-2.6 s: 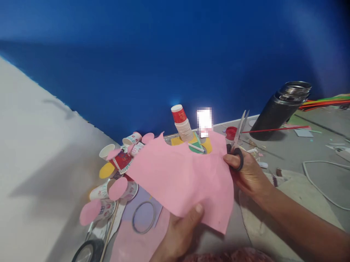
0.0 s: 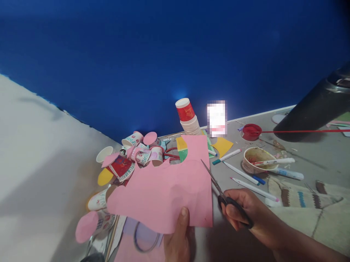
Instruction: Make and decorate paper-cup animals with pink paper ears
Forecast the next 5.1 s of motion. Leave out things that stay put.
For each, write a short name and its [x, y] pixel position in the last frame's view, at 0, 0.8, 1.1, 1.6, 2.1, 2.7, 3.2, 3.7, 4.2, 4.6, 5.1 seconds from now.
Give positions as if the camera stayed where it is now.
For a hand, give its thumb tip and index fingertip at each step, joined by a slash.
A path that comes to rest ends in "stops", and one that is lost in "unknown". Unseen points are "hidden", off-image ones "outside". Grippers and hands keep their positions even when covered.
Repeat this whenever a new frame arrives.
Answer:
pink paper sheet: [167, 189] [166, 194] [167, 194] [167, 193] [164, 192] [162, 190] [164, 191] [160, 191] [158, 188] [157, 187] [156, 184]
black-handled scissors: [223, 195] [224, 200] [224, 201] [224, 203] [224, 205] [223, 206] [224, 207] [224, 209] stops
left hand: [181, 205]/[184, 201] [175, 207]/[174, 201] [177, 209]/[174, 200] [172, 211]/[169, 198] [165, 210]/[162, 195] [157, 207]/[153, 185] [161, 209]/[159, 187] [157, 210]/[156, 188] [154, 208]/[148, 182] [155, 208]/[153, 182] [152, 206]/[146, 178]
right hand: [224, 204]/[231, 220] [231, 216]/[231, 226] [230, 217]/[232, 226] [228, 219]/[234, 228] [223, 222]/[233, 229] [223, 226]/[236, 232] [227, 226]/[233, 233] [224, 231]/[235, 233] [229, 239]/[236, 237] [231, 234]/[236, 237] [225, 242]/[237, 237]

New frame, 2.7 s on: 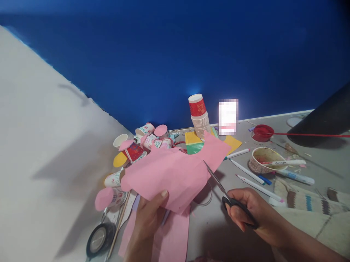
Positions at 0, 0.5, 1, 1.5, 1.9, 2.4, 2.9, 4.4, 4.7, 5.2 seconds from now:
pink paper sheet: [171, 175] [172, 176] [169, 175] [168, 172] [167, 171] [166, 169] [169, 168] [170, 175] [171, 177] [173, 178]
black-handled scissors: [226, 195] [228, 196] [227, 197] [227, 199] [227, 199] [227, 199] [227, 198] [226, 203] [226, 204] [225, 209]
left hand: [167, 187]/[163, 170] [169, 189]/[167, 173] [167, 189]/[165, 172] [164, 187]/[159, 167] [165, 187]/[163, 167] [162, 185]/[157, 163] [164, 185]/[160, 164] [165, 187]/[161, 163] [163, 187]/[159, 163] [165, 191]/[163, 167]
right hand: [225, 209]/[237, 220] [229, 209]/[233, 220] [226, 213]/[235, 220] [231, 219]/[236, 223] [232, 216]/[236, 224] [226, 224]/[237, 223] [227, 220]/[235, 222] [227, 226]/[237, 226] [228, 227]/[238, 227] [234, 233]/[238, 232]

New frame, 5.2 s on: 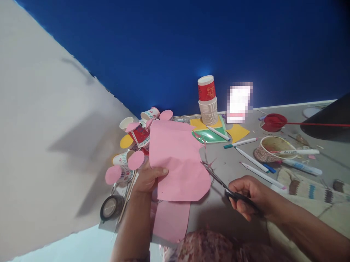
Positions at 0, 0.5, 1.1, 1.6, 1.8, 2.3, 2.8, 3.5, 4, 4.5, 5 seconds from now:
pink paper sheet: [177, 160] [178, 162] [178, 162] [178, 162] [180, 161] [183, 154] [187, 146] stops
black-handled scissors: [227, 189] [228, 190] [227, 191] [227, 192] [228, 187] [223, 183] [222, 179] [223, 179] [222, 180] [223, 180] [222, 183]
left hand: [170, 170]/[168, 150] [171, 170]/[169, 150] [171, 171]/[171, 151] [170, 172]/[170, 150] [158, 161]/[164, 146] [193, 182]/[193, 168] [192, 157]/[193, 152] [192, 158]/[191, 150] [192, 159]/[194, 152] [193, 160]/[195, 153] [190, 158]/[188, 150]
right hand: [235, 209]/[237, 210] [229, 211]/[237, 210] [228, 213]/[238, 211] [230, 213]/[239, 212] [227, 204]/[238, 206] [214, 197]/[233, 199] [222, 186]/[229, 200] [225, 185]/[231, 200] [225, 186]/[230, 200] [227, 187]/[231, 200] [223, 191]/[233, 203]

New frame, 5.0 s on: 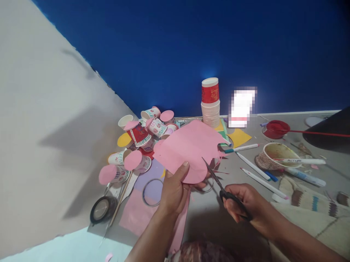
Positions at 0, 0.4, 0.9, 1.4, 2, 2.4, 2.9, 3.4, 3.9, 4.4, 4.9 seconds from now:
pink paper sheet: [189, 149] [189, 150] [189, 150] [191, 152] [194, 154] [194, 155] [195, 156] [196, 159] [196, 159] [200, 162] [201, 160]
black-handled scissors: [223, 190] [222, 191] [223, 192] [223, 192] [224, 192] [224, 194] [224, 196] [226, 197] stops
left hand: [191, 161]/[188, 153] [190, 160]/[188, 159] [190, 160]/[189, 158] [194, 163]/[193, 160] [196, 166]/[198, 168] [193, 166]/[196, 166] [191, 166]/[193, 162] [194, 169]/[195, 161] [194, 171]/[195, 162] [195, 175]/[197, 165] [195, 174]/[197, 161]
right hand: [225, 198]/[234, 212] [218, 203]/[234, 214] [218, 204]/[234, 215] [220, 205]/[232, 214] [220, 208]/[232, 214] [222, 208]/[236, 215] [221, 212]/[236, 218] [221, 216]/[235, 219] [220, 216]/[239, 221] [225, 222]/[237, 222] [226, 219]/[238, 221]

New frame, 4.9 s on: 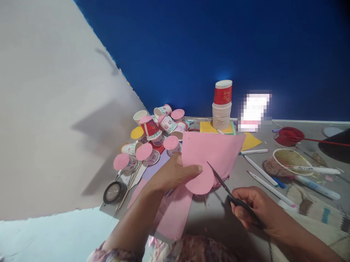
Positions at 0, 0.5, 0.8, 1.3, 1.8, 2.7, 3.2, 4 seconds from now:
pink paper sheet: [209, 156] [211, 157] [213, 159] [216, 159] [218, 160] [222, 158] [222, 158] [225, 161]
left hand: [202, 168]/[205, 157] [204, 170]/[205, 165] [205, 173]/[202, 171] [205, 173]/[203, 172] [205, 173]/[202, 172] [203, 163]/[198, 173] [209, 164]/[204, 175] [208, 167]/[201, 177]
right hand: [230, 209]/[240, 217] [229, 211]/[240, 218] [228, 213]/[241, 219] [227, 216]/[243, 218] [229, 213]/[243, 219] [233, 211]/[239, 217] [228, 210]/[237, 217] [232, 214]/[242, 218]

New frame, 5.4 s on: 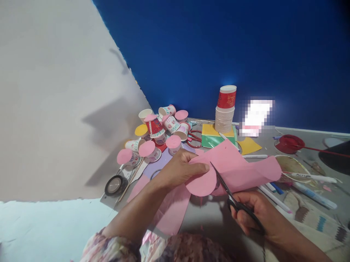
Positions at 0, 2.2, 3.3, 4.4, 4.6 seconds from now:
pink paper sheet: [227, 167] [218, 179] [230, 175] [228, 179] [226, 180]
black-handled scissors: [231, 197] hidden [240, 185] stops
left hand: [212, 169]/[197, 178] [202, 176]/[181, 175] [222, 162]/[218, 162] [221, 156]/[211, 161] [219, 155]/[208, 161]

